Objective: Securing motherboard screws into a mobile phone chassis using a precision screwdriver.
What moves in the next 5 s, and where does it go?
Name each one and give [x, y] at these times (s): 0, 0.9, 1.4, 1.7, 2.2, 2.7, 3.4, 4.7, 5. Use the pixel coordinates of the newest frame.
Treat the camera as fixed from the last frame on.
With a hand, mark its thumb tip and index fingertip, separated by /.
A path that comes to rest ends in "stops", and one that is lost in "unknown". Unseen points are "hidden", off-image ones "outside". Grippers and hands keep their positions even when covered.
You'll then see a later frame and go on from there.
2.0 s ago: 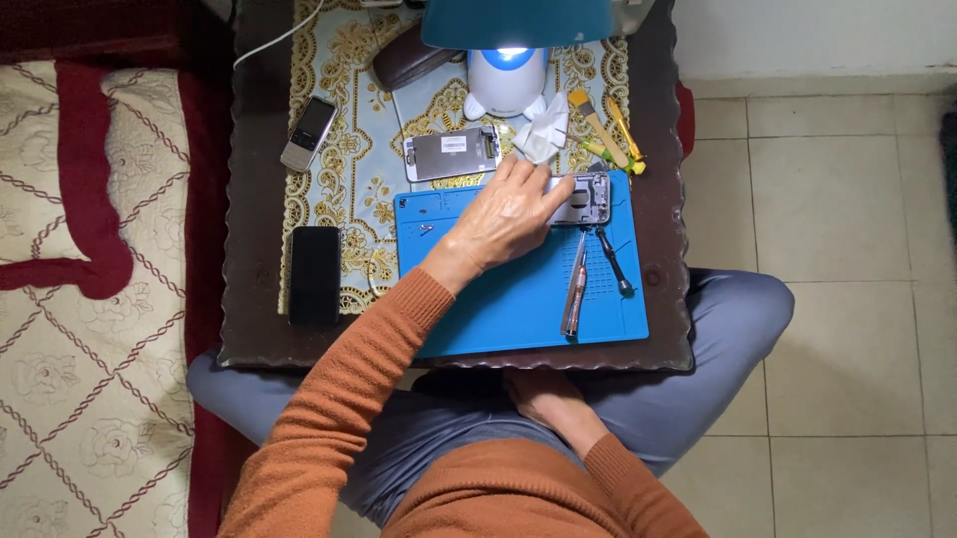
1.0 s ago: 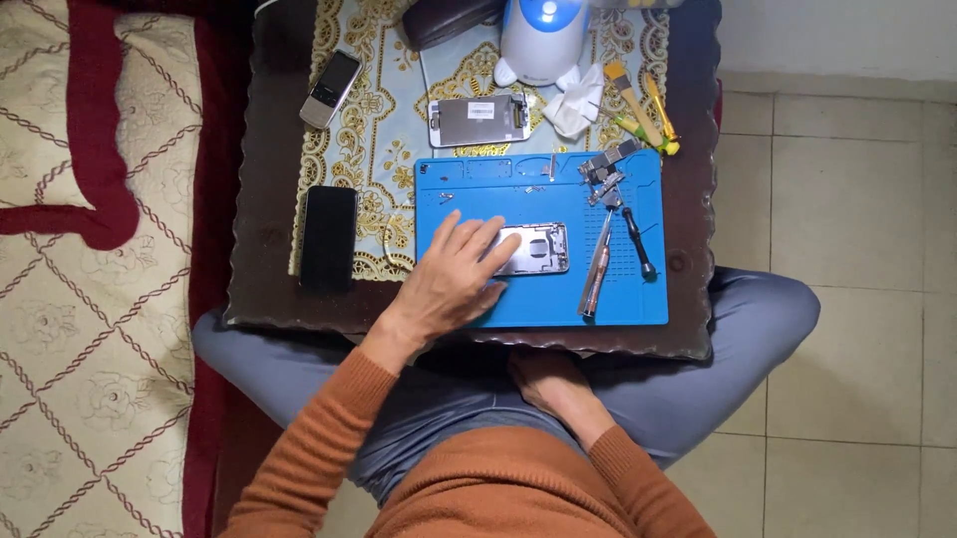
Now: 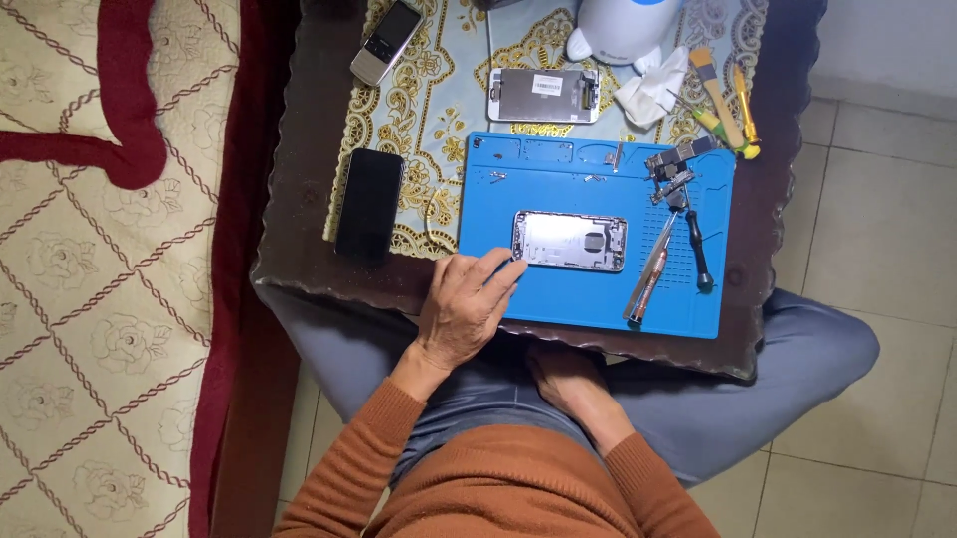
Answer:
copper-handled precision screwdriver: [650, 285] [650, 285] [650, 285] [650, 285] [650, 285] [650, 285] [659, 272] [678, 278] [678, 278]
black precision screwdriver: [698, 250] [698, 250] [698, 250] [698, 250] [698, 250] [698, 250] [698, 250] [697, 224] [693, 218]
metal tweezers: [652, 263] [652, 263] [652, 263] [652, 263] [652, 263] [652, 263] [659, 255] [671, 252] [671, 252]
left hand: [516, 281]/[526, 260] [510, 282]/[520, 255] [535, 268]/[524, 210] [538, 262]/[530, 205] [526, 269]/[524, 206] [523, 270]/[513, 208] [529, 268]/[524, 218] stops
right hand: [528, 364]/[531, 357] [538, 392]/[538, 378] [531, 365]/[529, 361] [530, 361]/[529, 359] [534, 360]/[531, 358] [532, 378]/[531, 373] [621, 308]/[628, 291] [700, 223]/[705, 211] [692, 219]/[703, 196]

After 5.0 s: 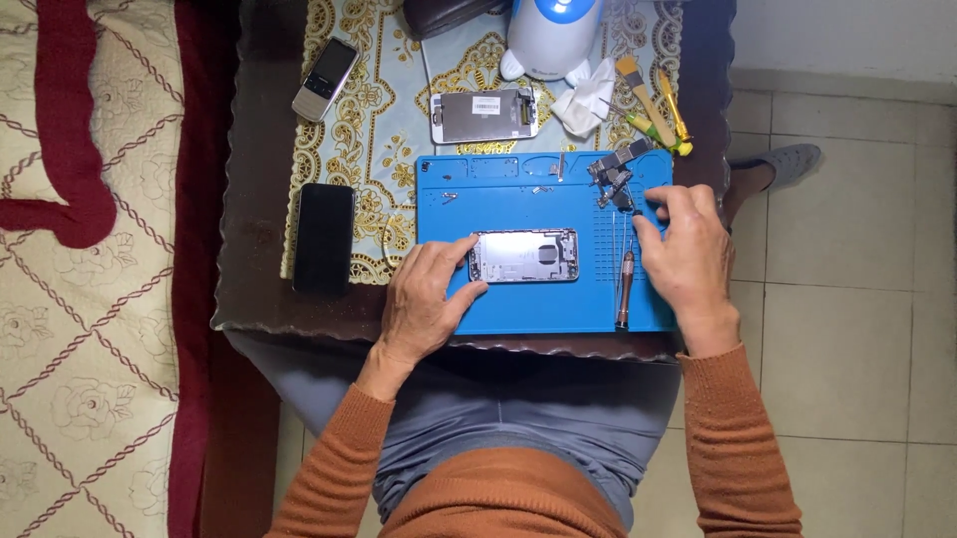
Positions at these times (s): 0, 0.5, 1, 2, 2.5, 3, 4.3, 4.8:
black precision screwdriver: [641, 221] [652, 222] [652, 229] [652, 249] stops
small black flex-cable component: [616, 191] [616, 191] [612, 190] [621, 205] [523, 302] [502, 285] [495, 267] [495, 266]
left hand: [488, 285]/[477, 239] [489, 286]/[476, 242] [486, 286]/[476, 242] [486, 284]/[476, 240] [516, 300]/[513, 308] [497, 283]/[495, 301] [476, 262]/[473, 257] [478, 264]/[476, 263]
right hand: [643, 221]/[650, 198] [646, 222]/[655, 193] [622, 191]/[644, 168] [639, 201]/[641, 197] [529, 295]/[532, 290] [512, 304]/[513, 287] [521, 278]/[517, 277] [521, 275]/[519, 276]

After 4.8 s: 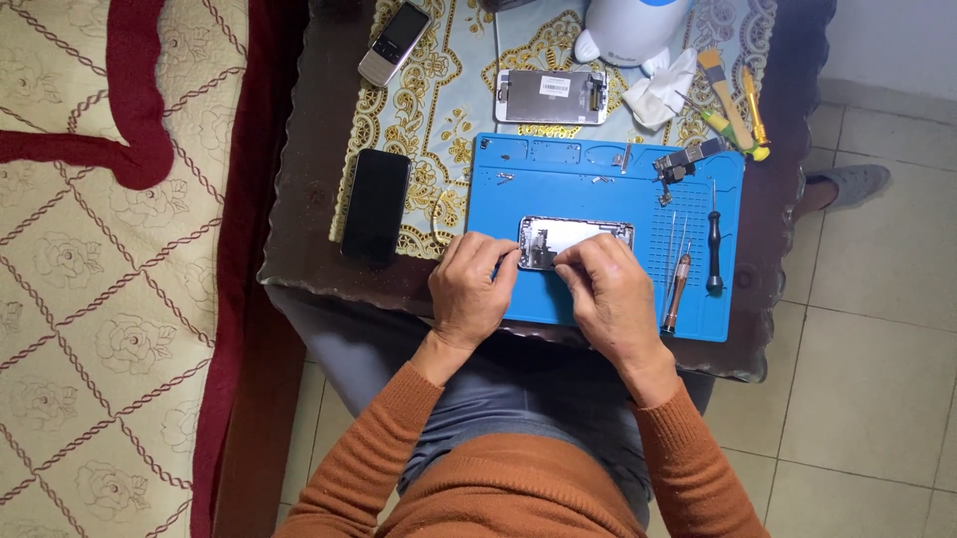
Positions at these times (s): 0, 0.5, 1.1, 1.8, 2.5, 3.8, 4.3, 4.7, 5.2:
left hand: [518, 249]/[516, 247] [517, 248]/[515, 247] [515, 249]/[515, 247] [519, 245]/[512, 248] [516, 248]/[509, 256] [517, 249]/[508, 253] [516, 248]/[510, 248] [521, 274]/[515, 207] [523, 277]/[524, 215]
right hand: [560, 265]/[558, 265] [552, 264]/[550, 266] [546, 259]/[546, 264] [547, 259]/[534, 249] [544, 259]/[532, 256] [539, 261]/[526, 249] [531, 263]/[524, 247] [530, 269]/[527, 245] [535, 267]/[532, 242]

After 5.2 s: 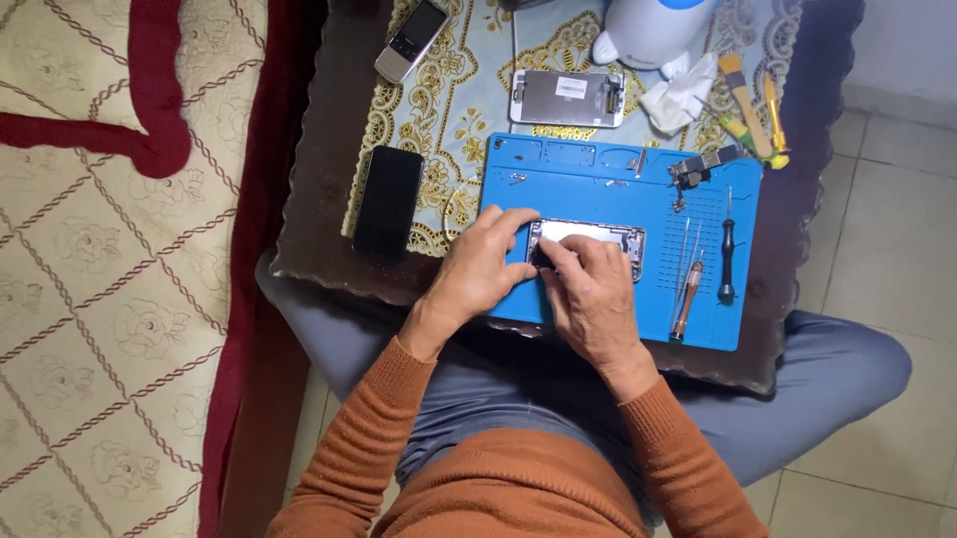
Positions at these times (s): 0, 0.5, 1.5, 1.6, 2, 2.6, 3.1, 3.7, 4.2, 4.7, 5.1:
small black flex-cable component: [538, 256] [537, 257] [536, 260] [537, 259] [539, 260] [543, 261] [546, 262] [552, 272] [553, 270] [539, 264] [539, 264]
left hand: [532, 278]/[535, 216] [533, 277]/[541, 218] [534, 282]/[537, 223] [533, 280]/[538, 221] [523, 249]/[536, 217] [520, 253]/[533, 224] [531, 253]/[534, 241] [527, 249]/[527, 248] [526, 251]/[530, 247] [503, 278]/[504, 262] [527, 283]/[530, 245]
right hand: [544, 268]/[542, 243] [542, 268]/[531, 251] [543, 271]/[535, 248] [544, 270]/[537, 249] [546, 266]/[535, 249] [547, 267]/[535, 248] [552, 270]/[561, 267] [551, 275]/[559, 273] [553, 274]/[563, 271] [550, 395]/[547, 387] [529, 376]/[528, 370]

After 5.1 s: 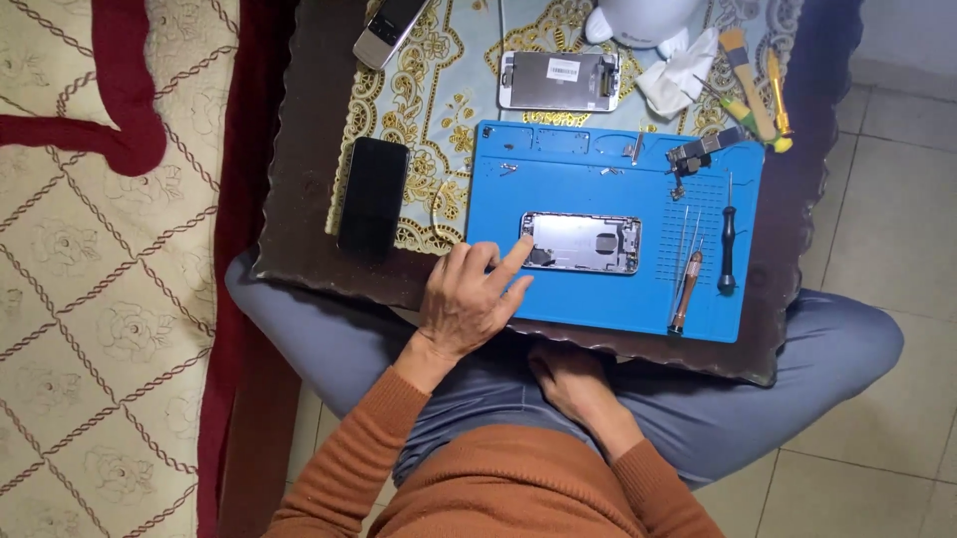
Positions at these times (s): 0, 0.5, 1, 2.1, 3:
copper-handled precision screwdriver: [686, 288] [686, 288] [686, 288] [708, 275] [705, 328]
left hand: [528, 274]/[531, 234] [521, 270]/[511, 257] [510, 269]/[509, 261] [519, 270]/[513, 261] [486, 270]/[464, 274]
right hand: [532, 366]/[531, 359] [536, 369]/[536, 365] [682, 347]/[695, 313] [685, 314]/[682, 285] [710, 340]/[704, 324]

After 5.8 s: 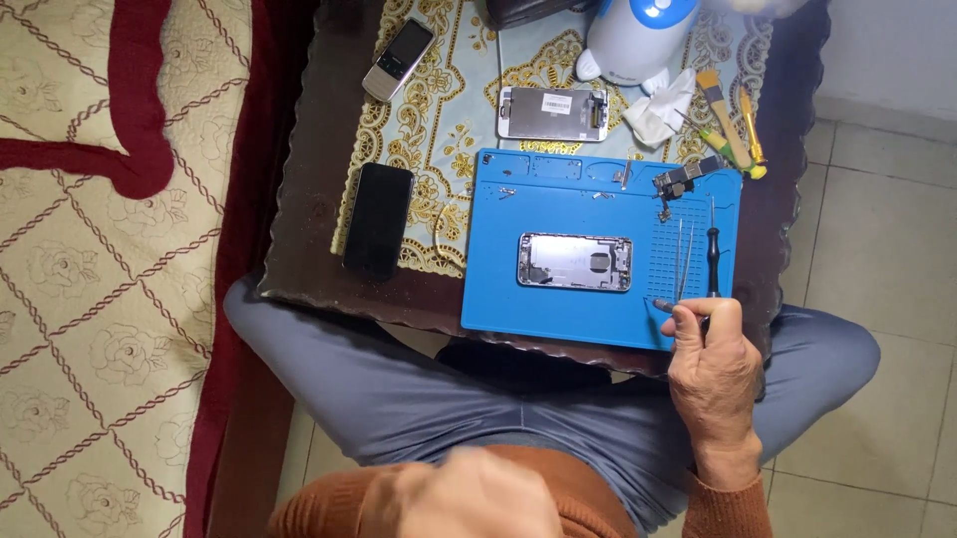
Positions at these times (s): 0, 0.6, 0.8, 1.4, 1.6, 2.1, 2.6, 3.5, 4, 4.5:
copper-handled precision screwdriver: [674, 311] [674, 307] [672, 313] [670, 311] [668, 308] [633, 215] [609, 195] [606, 207] [588, 253] [582, 260]
left hand: [529, 519]/outside [500, 253]/[502, 243] [501, 261]/[503, 250] [502, 264]/[504, 255] [502, 264]/[504, 255] [506, 259]/[506, 253] [507, 259]/[506, 254] [507, 254]/[509, 248] [512, 227]/[522, 226] [517, 229]/[529, 230]
right hand: [679, 310]/[687, 310] [680, 311]/[687, 310] [676, 313]/[683, 312] [673, 311]/[682, 309] [672, 308]/[681, 304] [635, 225]/[636, 209] [612, 204]/[609, 191] [615, 215]/[608, 201] [601, 266]/[597, 246] [595, 272]/[591, 253]

